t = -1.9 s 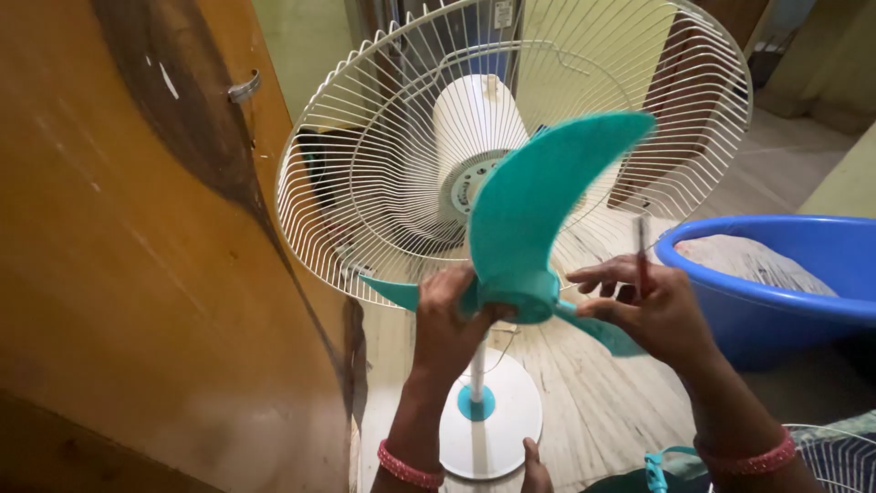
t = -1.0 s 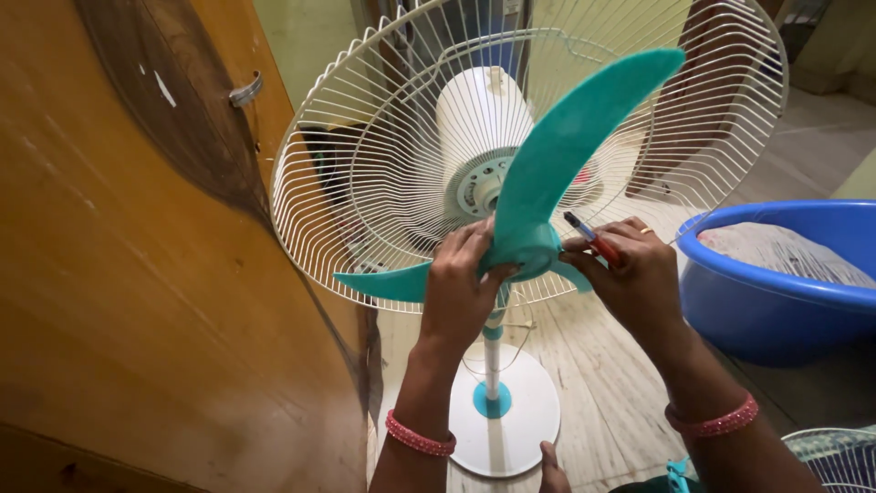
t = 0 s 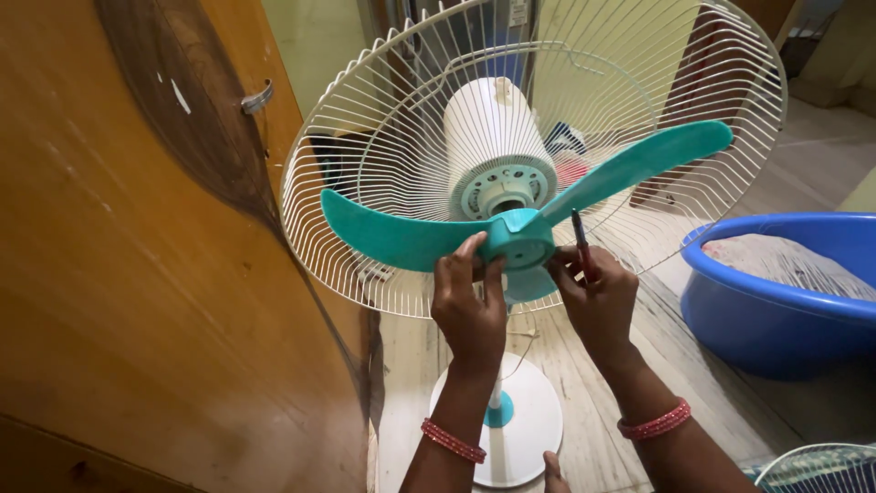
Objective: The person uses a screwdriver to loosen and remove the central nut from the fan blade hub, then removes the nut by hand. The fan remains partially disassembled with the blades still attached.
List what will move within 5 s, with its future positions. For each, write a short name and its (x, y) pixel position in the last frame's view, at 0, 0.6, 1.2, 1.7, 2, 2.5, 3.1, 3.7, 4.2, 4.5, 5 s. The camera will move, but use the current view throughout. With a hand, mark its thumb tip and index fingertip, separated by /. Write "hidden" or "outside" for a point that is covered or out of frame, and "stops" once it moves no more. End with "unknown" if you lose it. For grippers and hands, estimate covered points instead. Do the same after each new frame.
red-handled screwdriver: (586, 260) (588, 249) (601, 260) (581, 276) (553, 269) (562, 253) (569, 257) (571, 266) (563, 286) (548, 287) (535, 288)
left hand: (497, 260)/(481, 235) (496, 262)/(501, 237) (509, 282)/(496, 269) (503, 263)/(483, 254) (489, 261)/(475, 248) (390, 216)/(344, 202) (288, 201)/(282, 171) (293, 205)/(285, 175) (290, 210)/(283, 177) (293, 209)/(284, 179) (306, 207)/(290, 177)
right hand: (550, 260)/(557, 253) (563, 239)/(569, 206) (566, 252)/(575, 242) (542, 260)/(559, 220) (538, 255)/(536, 212) (520, 260)/(551, 225) (524, 261)/(538, 263) (516, 273)/(563, 255) (520, 276)/(524, 284) (516, 270)/(547, 240) (502, 285)/(548, 237)

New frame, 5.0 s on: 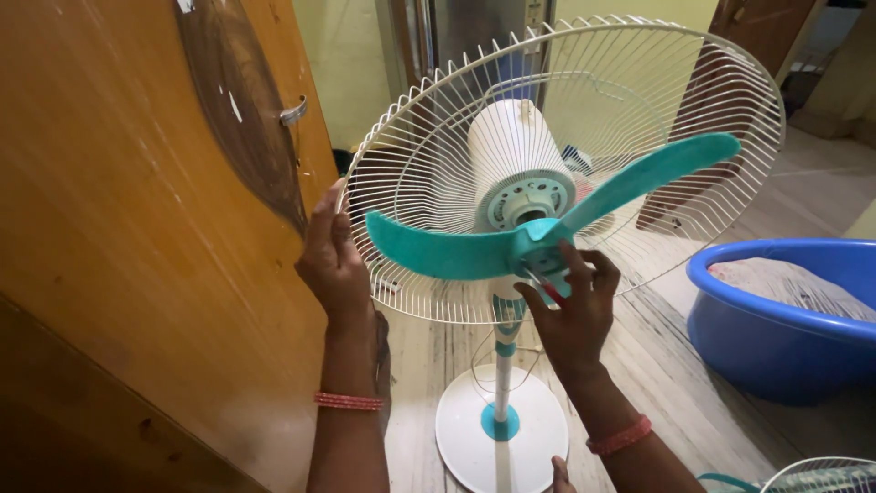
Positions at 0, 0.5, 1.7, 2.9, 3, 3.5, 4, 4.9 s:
teal three-blade fan propeller: (541, 246) (536, 242) (543, 239) (539, 228) (534, 232) (537, 238) (538, 232) (540, 240)
red-handled screwdriver: (552, 292) (548, 284) (572, 275) (554, 253) (558, 248) (573, 268) (551, 270) (585, 264)
left hand: (348, 212)/(337, 184) (351, 214)/(360, 194) (355, 230)/(360, 205) (366, 235)/(359, 192) (365, 237)/(362, 193) (365, 241)/(361, 198) (361, 248)/(362, 194) (364, 226)/(344, 186)
right hand: (520, 290)/(564, 245) (517, 277)/(558, 233) (537, 294)/(561, 258) (511, 252)/(564, 226) (519, 254)/(569, 239) (537, 287)/(569, 236) (519, 257)/(557, 229) (538, 254)/(580, 229)

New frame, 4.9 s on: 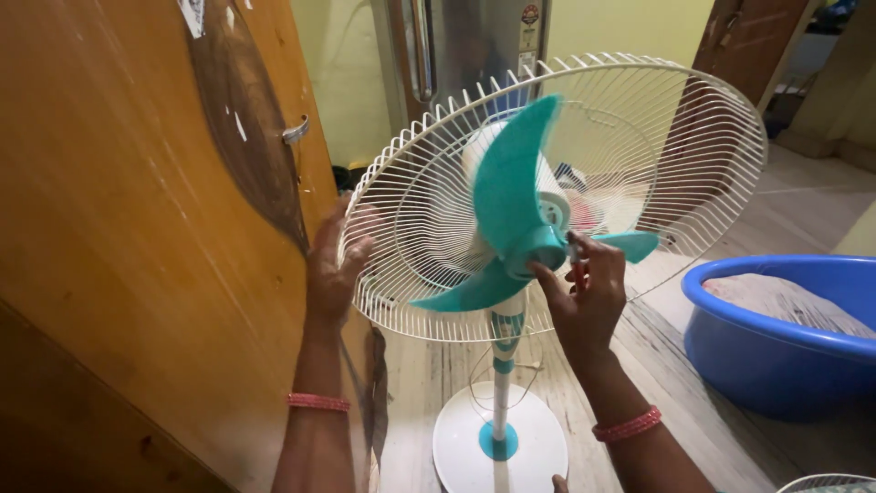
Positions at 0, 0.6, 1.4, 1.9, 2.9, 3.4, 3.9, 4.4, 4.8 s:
teal three-blade fan propeller: (534, 251) (530, 250) (522, 247) (515, 248) (476, 256) stops
red-handled screwdriver: (578, 274) (575, 268) (556, 263) (563, 267) (795, 408) outside outside outside outside
white pedestal fan with rear wire guard: (524, 215) (489, 263) stops
left hand: (363, 239)/(343, 200) (509, 281)/(512, 243) (505, 262)/(458, 245) (508, 270)/(504, 275) (728, 399)/(736, 397) outside outside outside outside
right hand: (532, 265)/(572, 240) (561, 277)/(562, 253) (533, 267)/(560, 207) (546, 279)/(556, 222) (750, 406)/(749, 384) outside outside outside outside

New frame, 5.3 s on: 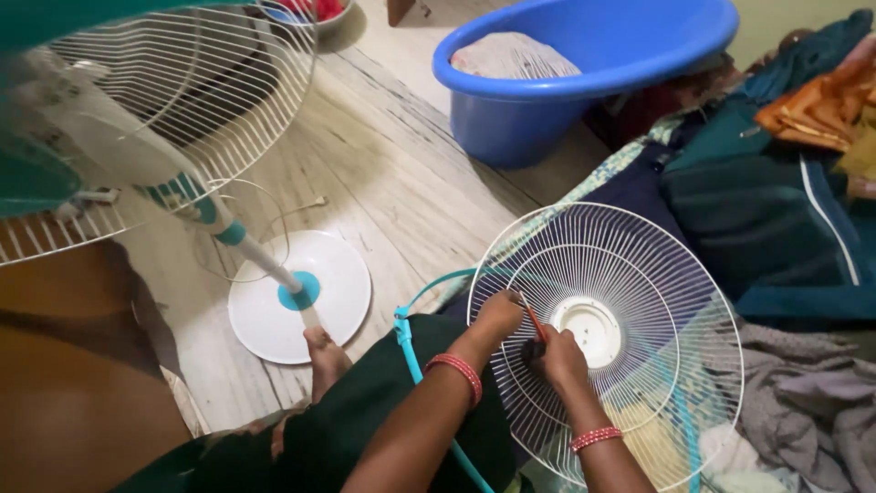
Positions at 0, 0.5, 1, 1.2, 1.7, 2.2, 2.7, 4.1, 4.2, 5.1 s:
teal three-blade fan propeller: (20, 144) (20, 144) (20, 144) (20, 144) (20, 144) (20, 144) (20, 144) (20, 144) (20, 144) (67, 51)
red-handled screwdriver: (539, 330) (566, 320) (425, 268) (330, 249) (119, 178) (150, 148) (154, 162) (164, 129) (163, 129) (136, 132)
black plastic hub nut: (532, 352) (528, 294) (378, 248) (252, 227) (10, 138) (46, 109) (45, 110) (33, 106) (29, 110) outside
left hand: (513, 311)/(519, 300) (520, 290)/(532, 278) (372, 257)/(383, 224) (262, 233)/(269, 199) (37, 171)/(40, 145) (81, 142)/(68, 114) (69, 135)/(65, 104) (61, 162)/(60, 138) (52, 165)/(53, 134) (15, 157)/outside
right hand: (537, 354)/(537, 345) (529, 318)/(541, 293) (380, 280)/(385, 230) (280, 261)/(272, 207) (55, 183)/(22, 133) (79, 160)/(78, 107) (85, 159)/(77, 111) (64, 130)/(108, 114) (62, 131)/(104, 126) (49, 144)/(68, 85)

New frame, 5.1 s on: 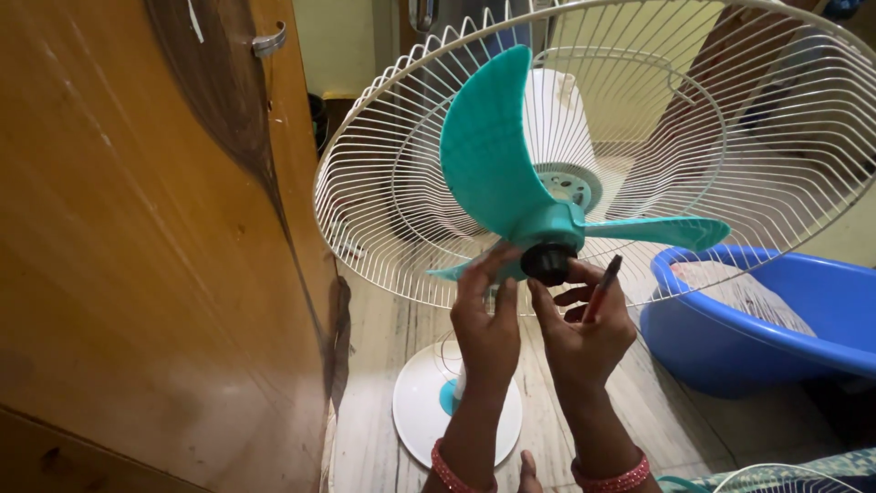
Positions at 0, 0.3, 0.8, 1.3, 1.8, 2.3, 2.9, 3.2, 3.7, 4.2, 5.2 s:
red-handled screwdriver: (597, 301) (591, 297) (578, 309) (589, 303) (580, 313) (583, 307) (599, 287) (580, 311) (568, 310) (569, 314) (592, 301)
left hand: (509, 280)/(510, 250) (522, 244)/(502, 212) (531, 260)/(518, 221) (514, 236)/(514, 220) (515, 239)/(513, 224) (514, 236)/(515, 219) (531, 260)/(519, 223) (534, 256)/(521, 222) (526, 250)/(516, 222) (527, 249)/(518, 221) (536, 264)/(518, 223)
right hand: (533, 282)/(572, 261) (528, 282)/(567, 266) (524, 289)/(558, 263) (524, 288)/(577, 266) (538, 283)/(565, 264) (536, 280)/(566, 259) (537, 266)/(574, 276) (539, 280)/(564, 264) (546, 280)/(548, 262) (545, 279)/(548, 266) (541, 287)/(575, 266)

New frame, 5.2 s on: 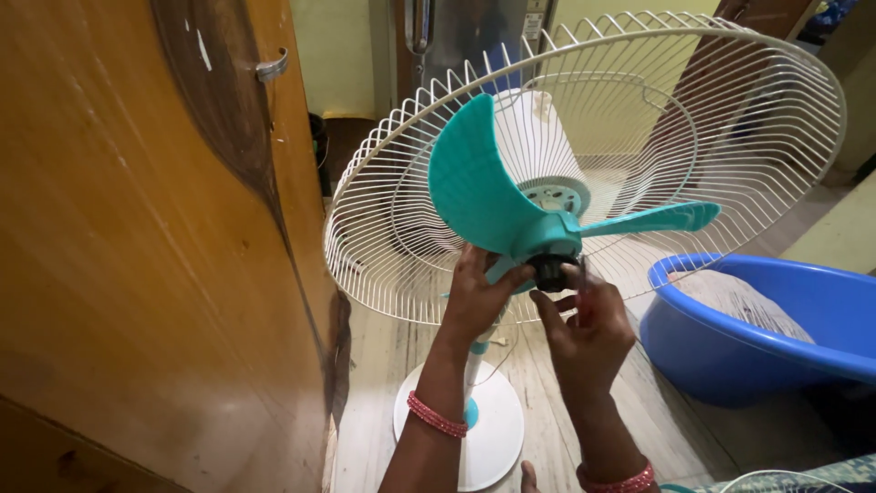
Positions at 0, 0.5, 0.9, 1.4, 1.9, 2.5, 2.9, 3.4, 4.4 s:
left hand: (533, 271)/(515, 232) (534, 267)/(515, 230) (532, 268)/(516, 231) (529, 264)/(515, 232) (524, 267)/(511, 228) (517, 258)/(509, 227) (523, 261)/(512, 227) (528, 267)/(515, 231) (512, 250)/(509, 226)
right hand: (538, 293)/(569, 271) (533, 283)/(569, 275) (531, 287)/(563, 280) (540, 273)/(568, 291) (542, 278)/(569, 276) (538, 285)/(565, 267) (549, 273)/(572, 274) (533, 289)/(560, 266) (531, 281)/(563, 279)

